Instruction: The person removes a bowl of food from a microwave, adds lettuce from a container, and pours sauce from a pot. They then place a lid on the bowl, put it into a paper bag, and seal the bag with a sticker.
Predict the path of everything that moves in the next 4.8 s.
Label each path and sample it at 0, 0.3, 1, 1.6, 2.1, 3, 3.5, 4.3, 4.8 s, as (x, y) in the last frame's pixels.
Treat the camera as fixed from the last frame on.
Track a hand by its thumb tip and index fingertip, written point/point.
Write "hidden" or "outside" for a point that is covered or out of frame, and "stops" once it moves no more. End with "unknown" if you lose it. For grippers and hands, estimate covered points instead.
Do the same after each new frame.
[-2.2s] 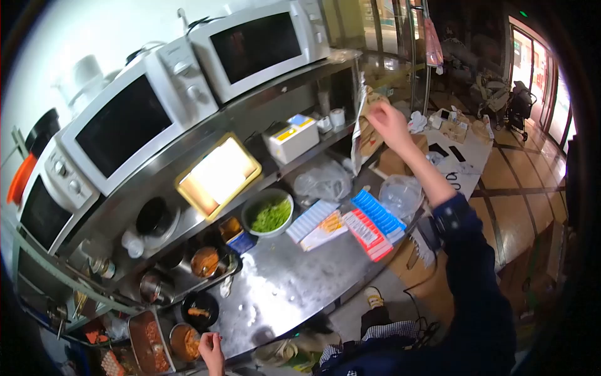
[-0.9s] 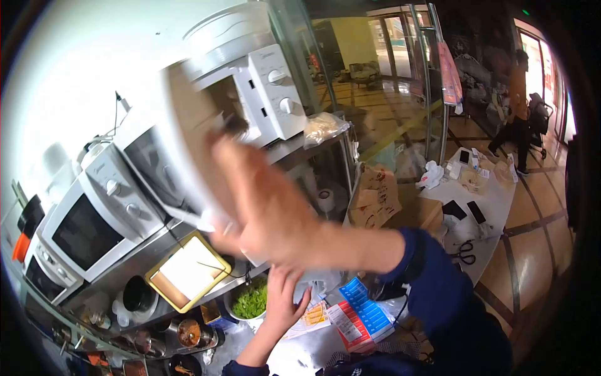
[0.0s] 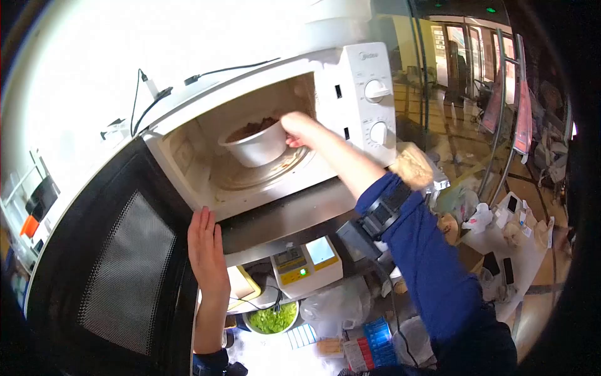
microwave door: (117, 265) (117, 265) (117, 265) (117, 265) (117, 265) (117, 265) (112, 234) (195, 233) (250, 229)
white bowl of food: (254, 143) (254, 143) (250, 163) (249, 151) (279, 311) outside outside (257, 374) (248, 371)
left hand: (198, 231)/(199, 210) (211, 213)/(211, 196) (206, 166)/(221, 159) (233, 168)/(217, 151) (272, 350)/(242, 322) outside outside outside outside
right hand: (281, 120)/(280, 130) (278, 120)/(275, 131) (277, 131)/(287, 146) (256, 186)/(274, 121) (291, 346)/(298, 306) outside outside (328, 183)/(358, 135) (310, 337)/(301, 334)

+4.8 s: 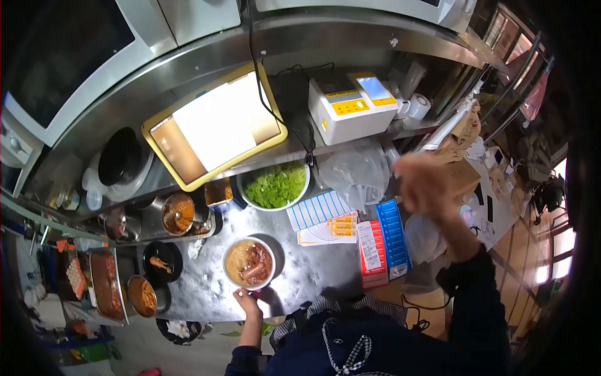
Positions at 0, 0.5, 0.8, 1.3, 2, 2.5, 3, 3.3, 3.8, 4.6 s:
white bowl of food: (249, 264) (249, 247) (246, 246) (244, 242) (234, 240) (231, 253) (235, 247) (240, 240) stops
left hand: (241, 286)/(242, 288) (224, 267)/(226, 265) (235, 268)/(235, 269) (232, 263)/(233, 263) (238, 260)/(237, 259) (235, 265)/(234, 265) (237, 267)/(232, 264) (237, 262)/(233, 259) stops
right hand: (405, 179)/(402, 170) (321, 272)/(318, 270) (268, 247)/(265, 244) (265, 230)/(264, 227) (282, 240)/(282, 236) (277, 224)/(275, 218) (266, 195)/(268, 171) (266, 186)/(254, 168) (268, 181)/(271, 168) (280, 165)/(279, 165)

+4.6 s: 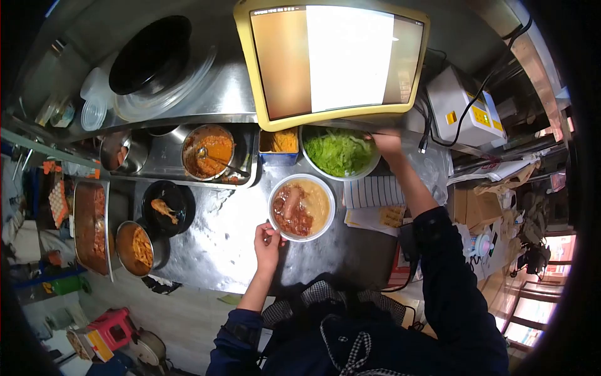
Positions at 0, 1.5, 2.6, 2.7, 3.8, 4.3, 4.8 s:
pinch of chopped lettuce: (362, 139) (307, 187) stops
pinch of chopped lettuce: hidden (339, 147) (312, 203) stops
pinch of chopped lettuce: hidden hidden hidden hidden (341, 172) (315, 215) (312, 218)
right hand: (366, 133)/(364, 131) (336, 146)/(343, 129) (327, 201)/(328, 182) (336, 190)/(339, 171) (352, 166)/(356, 154) (321, 216)/(326, 204) (320, 231)/(321, 211)

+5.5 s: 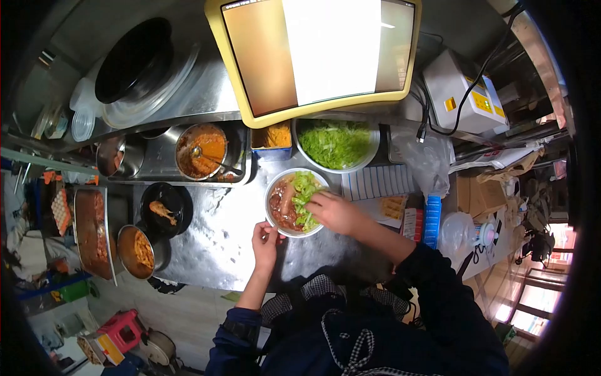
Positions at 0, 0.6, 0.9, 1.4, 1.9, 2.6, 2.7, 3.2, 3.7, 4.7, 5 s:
white bowl of food: (297, 202) (297, 203) (297, 202) (299, 202) (298, 203) (298, 203) (297, 203) (297, 203) (292, 207) (281, 214) (261, 221)
pinch of chopped lettuce: hidden hidden hidden hidden (360, 134) (328, 188) (324, 187) (299, 177) (287, 180) (245, 202) (245, 202)
right hand: (318, 214)/(315, 208) (322, 214)/(318, 211) (326, 207)/(324, 203) (337, 130)/(345, 123) (364, 128)/(366, 122) (338, 186)/(341, 185) (332, 188)/(336, 188) (305, 180)/(307, 174) (295, 181)/(289, 176) (252, 123)/(256, 112) (258, 120)/(258, 117)

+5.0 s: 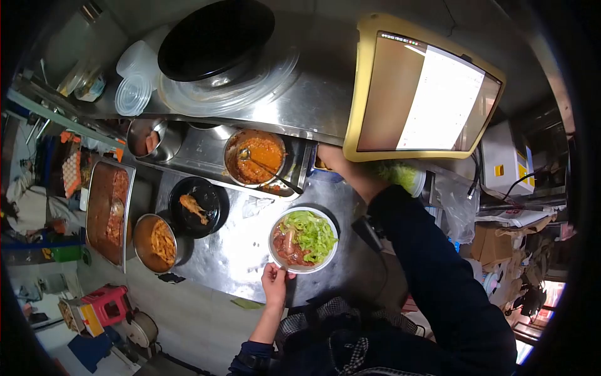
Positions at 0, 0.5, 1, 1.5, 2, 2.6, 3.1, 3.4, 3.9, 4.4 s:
white bowl of food: (303, 240) (302, 238) (303, 239) (302, 239) (282, 240) (279, 236) (279, 236) (276, 237) stops
small metal spoon: hidden hidden (344, 162) (334, 230) (339, 159) stops
sauce ladle with black handle: (268, 170) (268, 170) (268, 170) (268, 170) (268, 170) (271, 179) (276, 177) (275, 179) (287, 178) (285, 178)
left hand: (283, 267)/(281, 269) (282, 266)/(281, 269) (284, 266)/(281, 269) (282, 266)/(281, 269) (263, 267)/(262, 269) (260, 264)/(259, 267) (259, 264)/(258, 263) (260, 263)/(256, 262) (258, 261)/(257, 257) (264, 266)/(264, 263)
right hand: (323, 140)/(324, 137) (334, 149)/(337, 147) (360, 176)/(366, 174) (354, 246)/(358, 237) (334, 185)/(341, 164) (283, 175)/(280, 170) (312, 173)/(301, 176) (311, 178)/(301, 180) (310, 178)/(301, 184) (307, 177)/(297, 183)

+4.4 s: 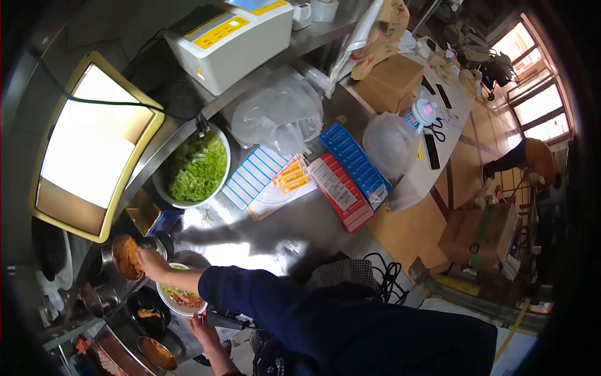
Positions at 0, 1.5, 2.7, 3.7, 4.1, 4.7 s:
white bowl of food: (182, 292) (183, 288) (248, 267) (274, 252) stops
sauce ladle with black handle: (138, 258) (165, 297) (142, 257) stops
clear plastic lid: hidden hidden (399, 140) (409, 127) (418, 130) (352, 235)
left hand: (194, 313)/(193, 311) (192, 314)/(192, 315) (251, 298)/(234, 294) (390, 159)/(382, 162) (385, 154)/(381, 156) (323, 252)/(306, 245)
right hand: (136, 250)/(140, 256) (190, 312)/(178, 313) (360, 175)/(358, 170) (396, 164)/(395, 155) (432, 127)/(433, 122) (340, 209)/(329, 185)

